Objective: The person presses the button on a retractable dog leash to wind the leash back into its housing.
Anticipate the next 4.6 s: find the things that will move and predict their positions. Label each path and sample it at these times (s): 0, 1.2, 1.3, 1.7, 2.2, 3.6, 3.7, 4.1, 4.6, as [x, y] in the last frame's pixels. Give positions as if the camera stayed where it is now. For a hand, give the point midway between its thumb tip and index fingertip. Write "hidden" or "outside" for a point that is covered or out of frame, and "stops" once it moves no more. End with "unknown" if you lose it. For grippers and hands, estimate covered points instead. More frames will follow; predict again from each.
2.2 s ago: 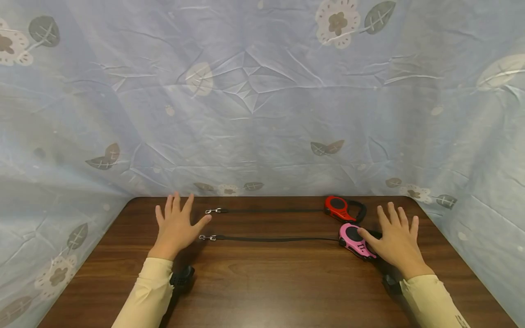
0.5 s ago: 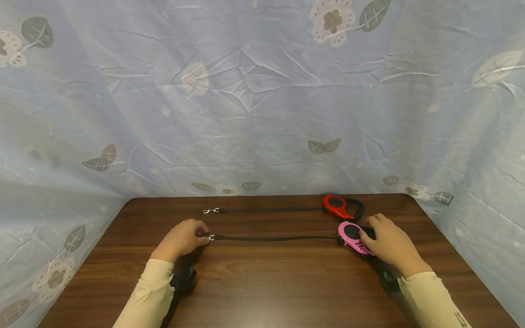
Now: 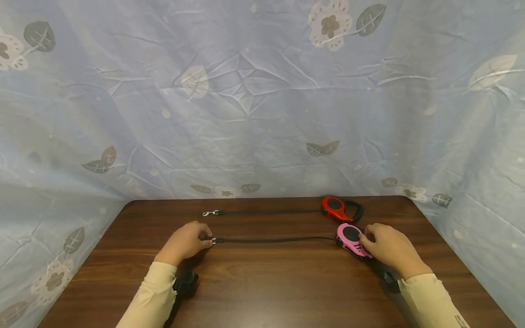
left hand: [211, 240] [215, 245] [215, 244] [216, 245] [216, 245] [214, 231] [214, 230] [214, 221] [211, 217]
right hand: [361, 239] [354, 254] [355, 253] [355, 254] [356, 253] [359, 255] stops

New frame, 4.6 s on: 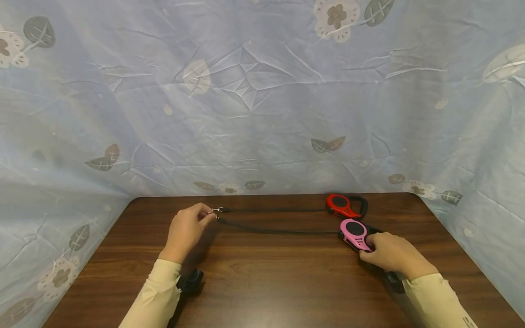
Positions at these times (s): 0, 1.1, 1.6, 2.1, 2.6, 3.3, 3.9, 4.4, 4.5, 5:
pink retractable dog leash: [354, 233] [349, 225] [346, 223] [346, 220] [345, 212] [347, 197] [349, 194] [352, 191] [353, 191] [357, 188]
left hand: [215, 214] [207, 207] [208, 204] [207, 200] [208, 203] [207, 201] [204, 200] [201, 198] [200, 197] [193, 193]
right hand: [366, 254] [356, 240] [357, 234] [355, 231] [353, 227] [353, 218] [354, 215] [357, 214] [357, 213] [361, 210]

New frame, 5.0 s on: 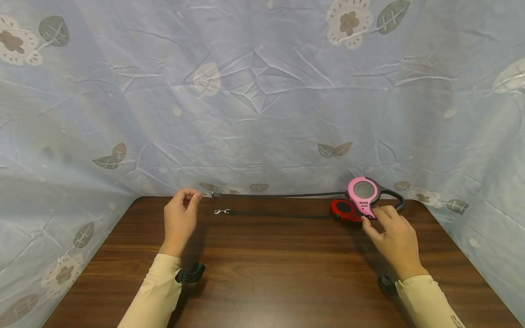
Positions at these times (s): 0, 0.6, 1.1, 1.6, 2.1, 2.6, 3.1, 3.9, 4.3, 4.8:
pink retractable dog leash: [363, 194] [367, 192] [370, 190] [370, 190] [372, 190] [372, 192] [375, 191] [377, 188] [378, 188] [374, 191]
right hand: [367, 216] [370, 213] [371, 213] [372, 214] [372, 214] [372, 216] [373, 215] [377, 215] [376, 213] [376, 219]

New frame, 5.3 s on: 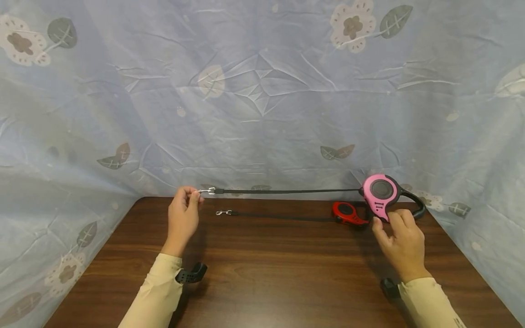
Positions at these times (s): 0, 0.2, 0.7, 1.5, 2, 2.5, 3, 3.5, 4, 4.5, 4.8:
pink retractable dog leash: [381, 192] [381, 192] [378, 193] [373, 194] [374, 194] [371, 194] [370, 194] [366, 195] [363, 196] stops
left hand: [197, 192] [198, 192] [198, 192] [201, 193] [202, 193] [204, 193] [206, 193] [210, 194] [212, 194] [214, 195] [216, 196]
right hand: [381, 221] [382, 218] [379, 221] [378, 217] [378, 217] [375, 217] [374, 217] [370, 218] [367, 219] stops

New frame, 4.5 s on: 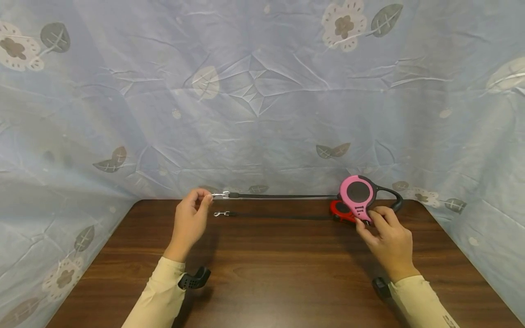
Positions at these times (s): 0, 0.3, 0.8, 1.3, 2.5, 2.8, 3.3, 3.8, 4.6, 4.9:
pink retractable dog leash: [357, 194] [355, 195] [354, 195] [350, 197] [341, 198] [340, 200] [337, 201] [333, 202] [331, 204] [332, 199]
left hand: [211, 196] [213, 197] [217, 198] [221, 199] [229, 205] [229, 205] [232, 207] [236, 210] [242, 212] [242, 212]
right hand: [362, 218] [360, 218] [359, 219] [355, 219] [347, 220] [345, 221] [343, 223] [340, 225] [340, 226] [340, 220]

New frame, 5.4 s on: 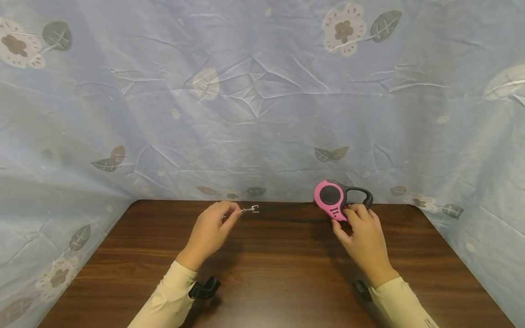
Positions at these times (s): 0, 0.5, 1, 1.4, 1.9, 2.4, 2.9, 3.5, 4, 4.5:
pink retractable dog leash: [330, 198] [324, 199] [314, 205] [307, 209] [302, 214] [299, 216] [298, 218] [298, 222] [298, 232] [296, 240]
left hand: [240, 212] [239, 211] [242, 214] [246, 217] [249, 220] [251, 222] [251, 223] [253, 228] [259, 238] [258, 245]
right hand: [337, 218] [330, 220] [321, 225] [314, 230] [310, 233] [308, 236] [307, 237] [307, 242] [310, 250] [308, 258]

